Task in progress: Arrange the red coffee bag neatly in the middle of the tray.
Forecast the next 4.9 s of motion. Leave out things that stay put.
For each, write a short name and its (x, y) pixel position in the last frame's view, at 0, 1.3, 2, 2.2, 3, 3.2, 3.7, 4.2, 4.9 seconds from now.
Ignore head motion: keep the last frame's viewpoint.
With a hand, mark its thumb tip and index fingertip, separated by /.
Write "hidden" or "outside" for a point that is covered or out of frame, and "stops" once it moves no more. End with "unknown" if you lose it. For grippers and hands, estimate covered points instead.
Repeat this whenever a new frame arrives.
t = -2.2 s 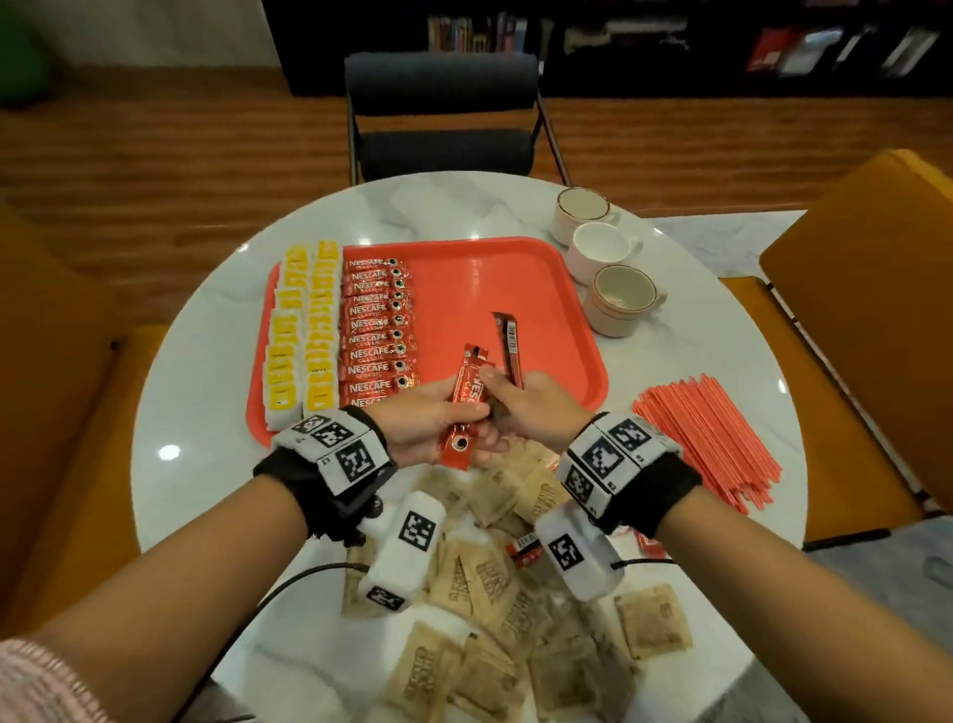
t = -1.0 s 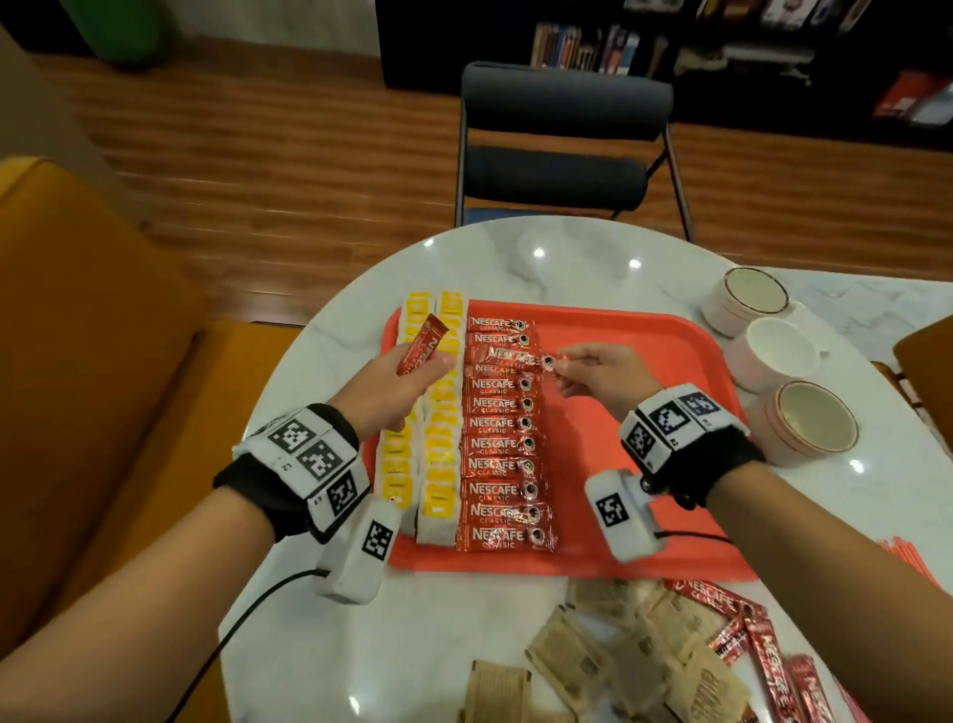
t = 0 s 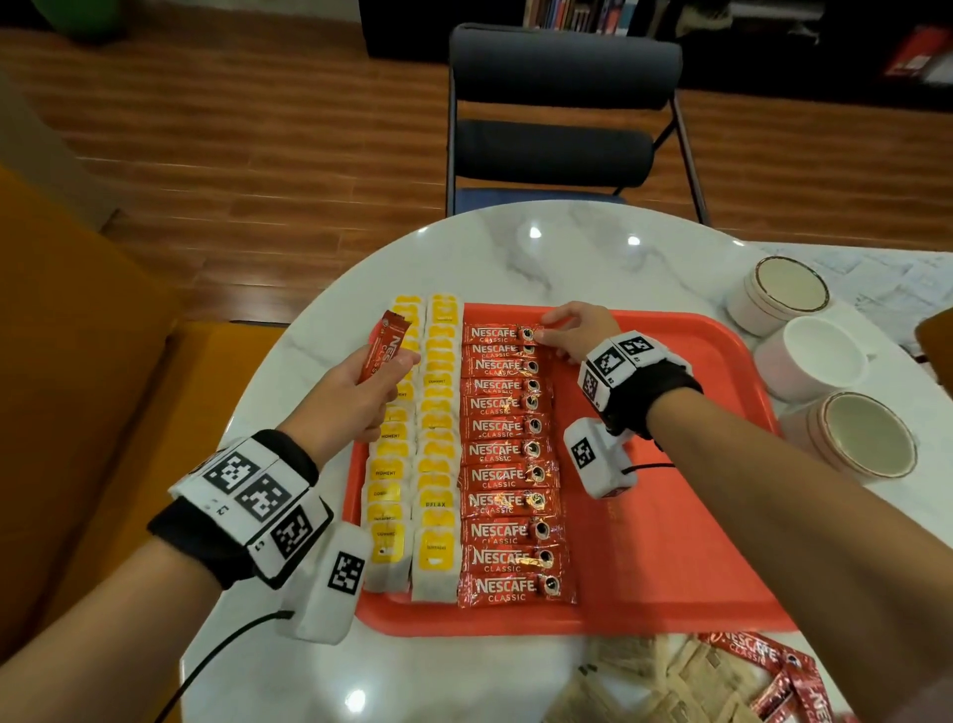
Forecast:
red Nescafe coffee stick: hidden (476, 398) (522, 358) (517, 358) (503, 350) stops
red Nescafe coffee stick: (383, 346) (418, 356) (445, 360) (417, 355) (421, 356) (427, 358) (476, 388) (522, 411) (509, 417)
left hand: (412, 347)/(422, 355) (478, 379)/(461, 397) (474, 353)/(467, 391) (445, 357)/(441, 381) (449, 377)/(455, 376) (451, 380)/(459, 380) (476, 381)/(492, 412) (502, 378)/(505, 399) (475, 396)/(470, 374)
right hand: (532, 331)/(541, 319) (487, 439)/(497, 454) (564, 350)/(566, 348) (561, 359)/(564, 363) (534, 352)/(549, 362) (537, 349)/(548, 356) (535, 362)/(530, 346) (574, 415)/(570, 405) (540, 429)/(538, 416)

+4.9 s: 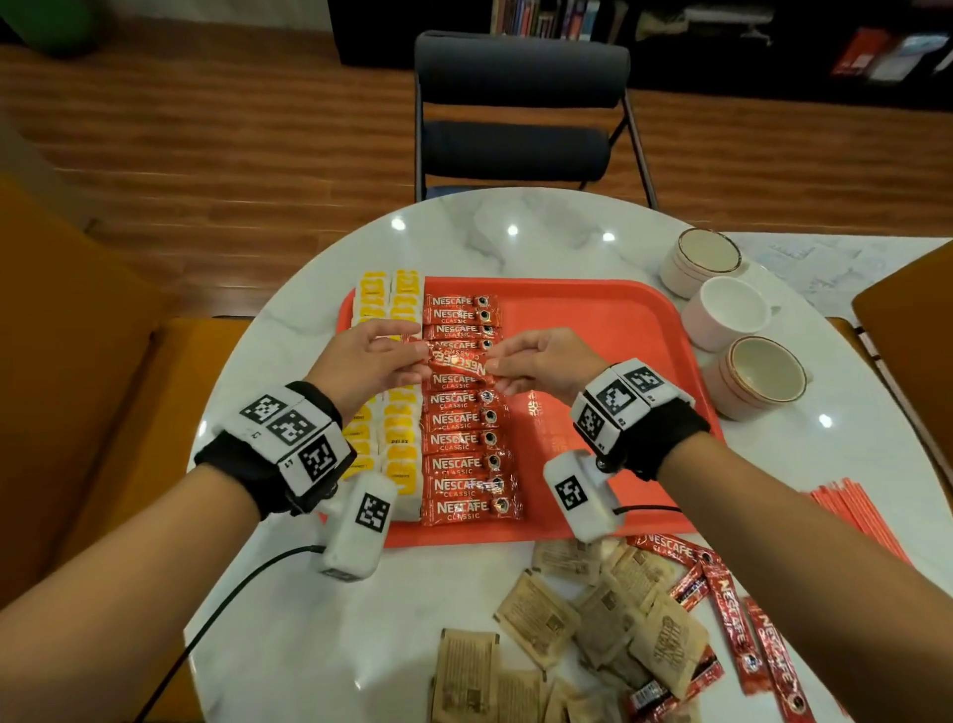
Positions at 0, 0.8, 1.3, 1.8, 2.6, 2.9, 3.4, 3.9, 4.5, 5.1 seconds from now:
red Nescafe coffee stick: (459, 362) (480, 334) (461, 332) stops
bunch of red Nescafe coffee sticks: (721, 604) (721, 604) (721, 604) (721, 604) (721, 604) (710, 587) (699, 577) (712, 588) (667, 541) (742, 540)
left hand: (428, 342)/(424, 326) (435, 329)/(439, 321) (391, 336)/(389, 313) (385, 338)/(385, 320) (672, 552)/(646, 540) (708, 635)/(689, 619) (714, 687)/(682, 622) (726, 682)/(690, 664) (644, 565)/(641, 568) (680, 568)/(646, 567)
right hand: (486, 371)/(484, 361) (522, 337)/(522, 333) (494, 330)/(501, 330) (499, 324)/(517, 331) (743, 625)/(776, 619) (715, 630)/(764, 666) (715, 633)/(733, 616) (734, 622)/(734, 604) (692, 607)/(685, 542) (765, 590)/(786, 590)

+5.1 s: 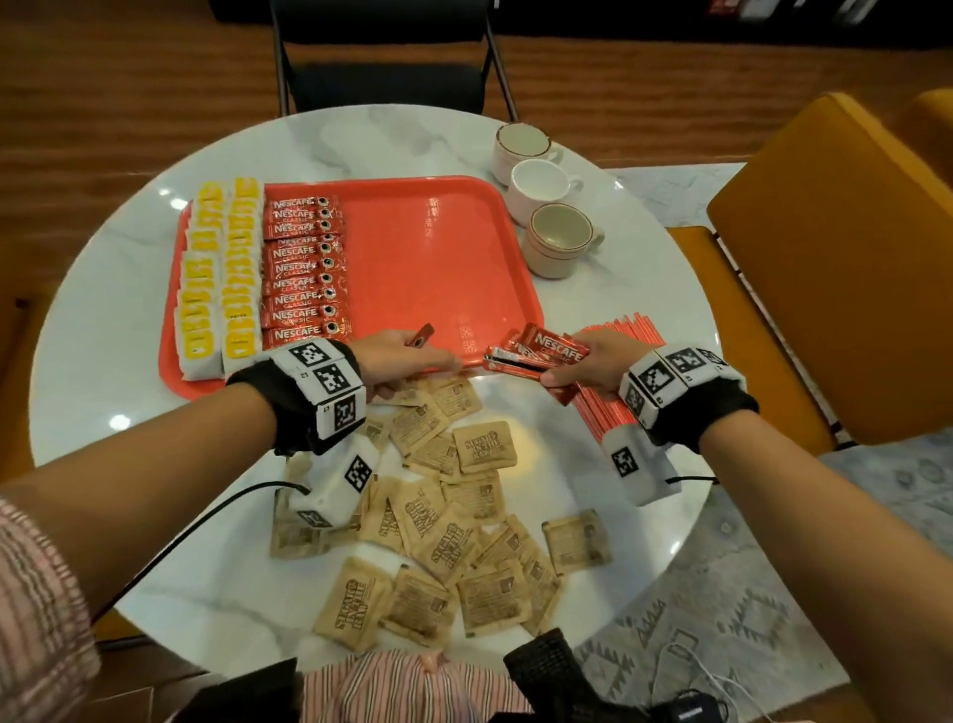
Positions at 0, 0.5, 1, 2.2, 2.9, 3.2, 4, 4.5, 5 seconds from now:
red Nescafe coffee stick: hidden hidden (400, 336) (310, 240) stops
red Nescafe coffee stick: hidden hidden hidden hidden hidden (231, 273) (260, 249) (282, 266) (308, 251)
bunch of red Nescafe coffee sticks: (536, 356) (404, 320) (277, 300) (186, 268) (188, 261) (223, 276) (219, 254) (261, 256) (211, 241)
left hand: (465, 366)/(440, 371) (436, 311)/(443, 340) (303, 281)/(306, 295) (208, 233)/(207, 246) (198, 229)/(211, 237) (248, 253)/(262, 256) (256, 242)/(244, 243) (280, 269)/(251, 270) (227, 232)/(228, 252)
right hand: (540, 380)/(556, 377) (395, 352)/(418, 345) (369, 334)/(360, 329) (337, 236)/(340, 236) (329, 225)/(347, 229) (281, 243)/(280, 239) (265, 277)/(279, 270) (304, 248)/(302, 244) (339, 246)/(344, 247)

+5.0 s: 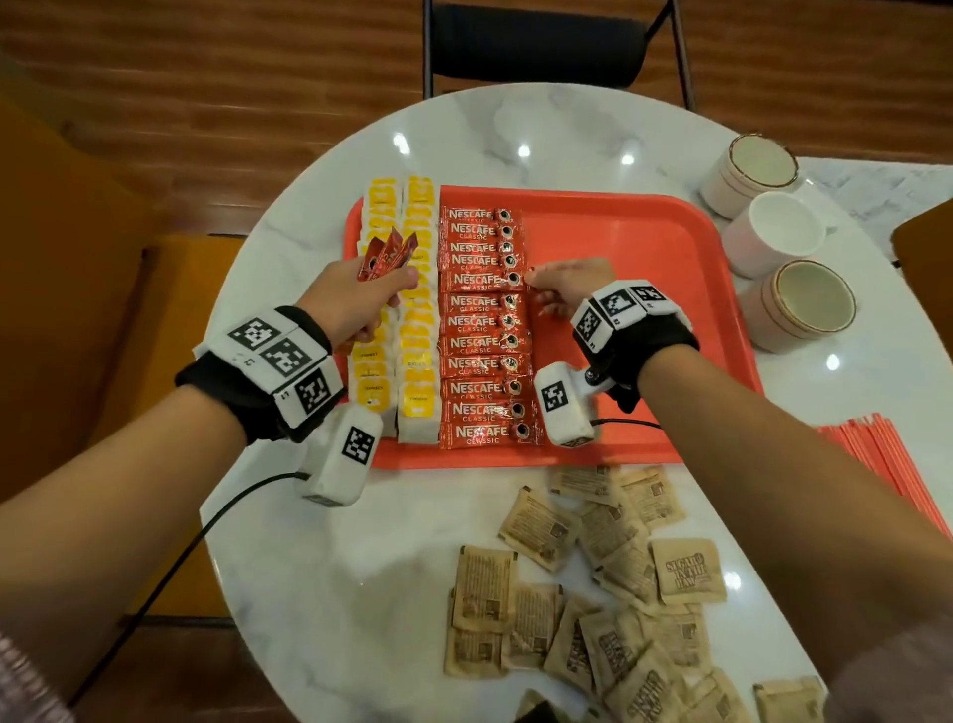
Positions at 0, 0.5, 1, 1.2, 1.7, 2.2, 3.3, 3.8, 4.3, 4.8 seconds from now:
red Nescafe coffee stick: hidden hidden (457, 339) (475, 313) (493, 323) (484, 290) (483, 295) (483, 299) stops
red Nescafe coffee stick: hidden hidden hidden hidden hidden hidden hidden hidden (450, 341) (480, 340)
bunch of red Nescafe coffee sticks: (386, 261) (395, 260) (441, 325) (406, 320) (408, 310) (452, 292) (376, 277) (379, 278) (422, 323) (390, 302)
left hand: (418, 265)/(414, 287) (430, 267)/(409, 299) (496, 334)/(487, 352) (464, 279)/(463, 320) (455, 329)/(460, 309) (494, 305)/(470, 320) (415, 284)/(408, 296) (417, 286)/(405, 302) (473, 325)/(470, 344) (450, 317)/(439, 329)
right hand: (523, 280)/(529, 280) (520, 269)/(538, 274) (493, 322)/(499, 317) (523, 320)/(524, 311) (530, 332)/(528, 311) (478, 340)/(489, 340) (517, 288)/(522, 291) (519, 289)/(539, 287) (482, 326)/(475, 313) (505, 364)/(511, 365)

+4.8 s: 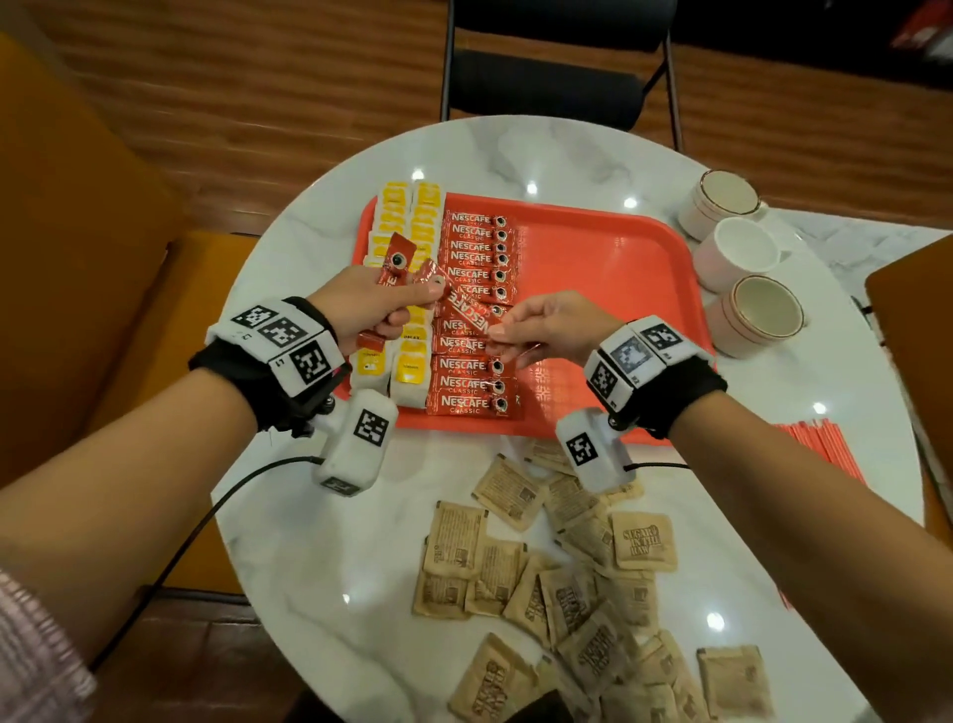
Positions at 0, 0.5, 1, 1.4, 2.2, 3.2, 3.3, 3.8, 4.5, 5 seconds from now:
bunch of red Nescafe coffee sticks: (393, 270) (453, 306) (435, 295) (392, 268) (382, 268) (471, 322) (471, 320) (475, 309) (475, 326) (474, 331)
left hand: (443, 289)/(433, 296) (490, 325)/(455, 337) (470, 319)/(450, 339) (425, 279)/(416, 301) (416, 279)/(414, 302) (454, 320)/(453, 326) (458, 308)/(455, 319) (446, 306)/(443, 314) (426, 308)/(430, 306) (424, 307)/(427, 305)
right hand: (488, 335)/(494, 337) (499, 295)/(500, 291) (518, 322)/(521, 326) (518, 312)/(519, 316) (508, 308)/(523, 312) (512, 343)/(516, 340) (501, 360)/(507, 359) (515, 334)/(517, 333) (510, 327)/(516, 325) (523, 316)/(537, 317)

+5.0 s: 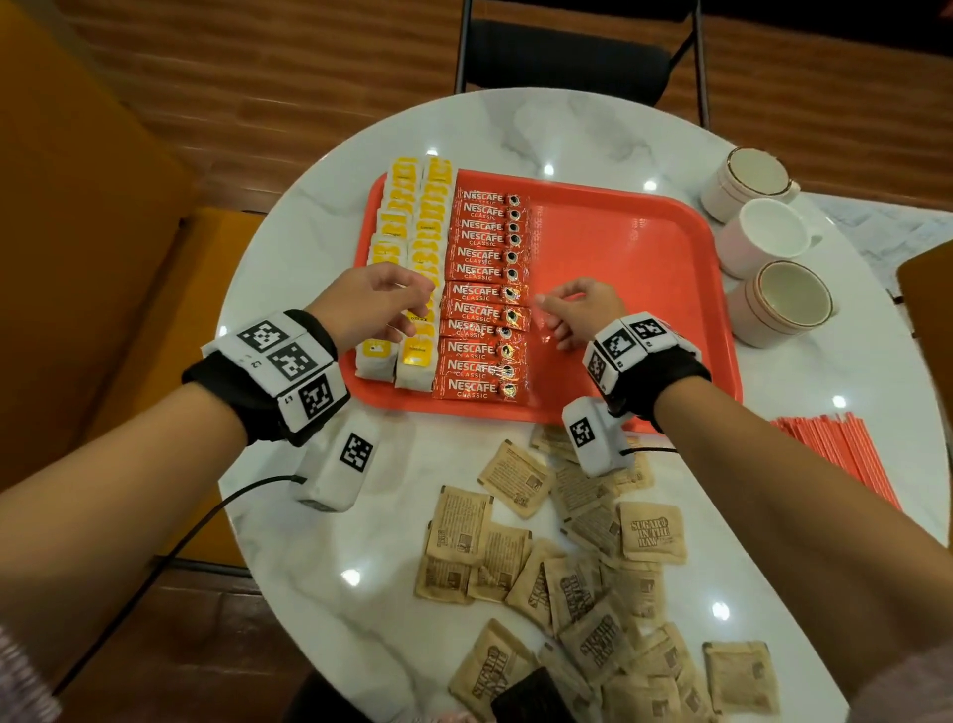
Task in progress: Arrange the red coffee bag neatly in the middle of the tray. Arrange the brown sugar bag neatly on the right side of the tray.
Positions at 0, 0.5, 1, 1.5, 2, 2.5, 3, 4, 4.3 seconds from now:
bunch of brown sugar packets: (494, 543) (494, 543) (494, 543) (488, 550) (488, 530) (478, 498) (501, 502) (491, 393) (510, 300)
left hand: (431, 287)/(434, 285) (450, 332)/(454, 336) (458, 460)/(458, 427) (465, 613)/(479, 466) (464, 578)/(469, 493) (478, 515)/(467, 447) (532, 463)/(547, 474) (492, 369)/(524, 325) (515, 268)/(532, 224)
right hand: (534, 299)/(549, 300) (525, 331)/(524, 327) (497, 413)/(489, 386) (542, 625)/(483, 466) (506, 582)/(494, 493) (491, 546)/(495, 469) (493, 509)/(498, 470) (500, 386)/(494, 352) (543, 312)/(544, 301)

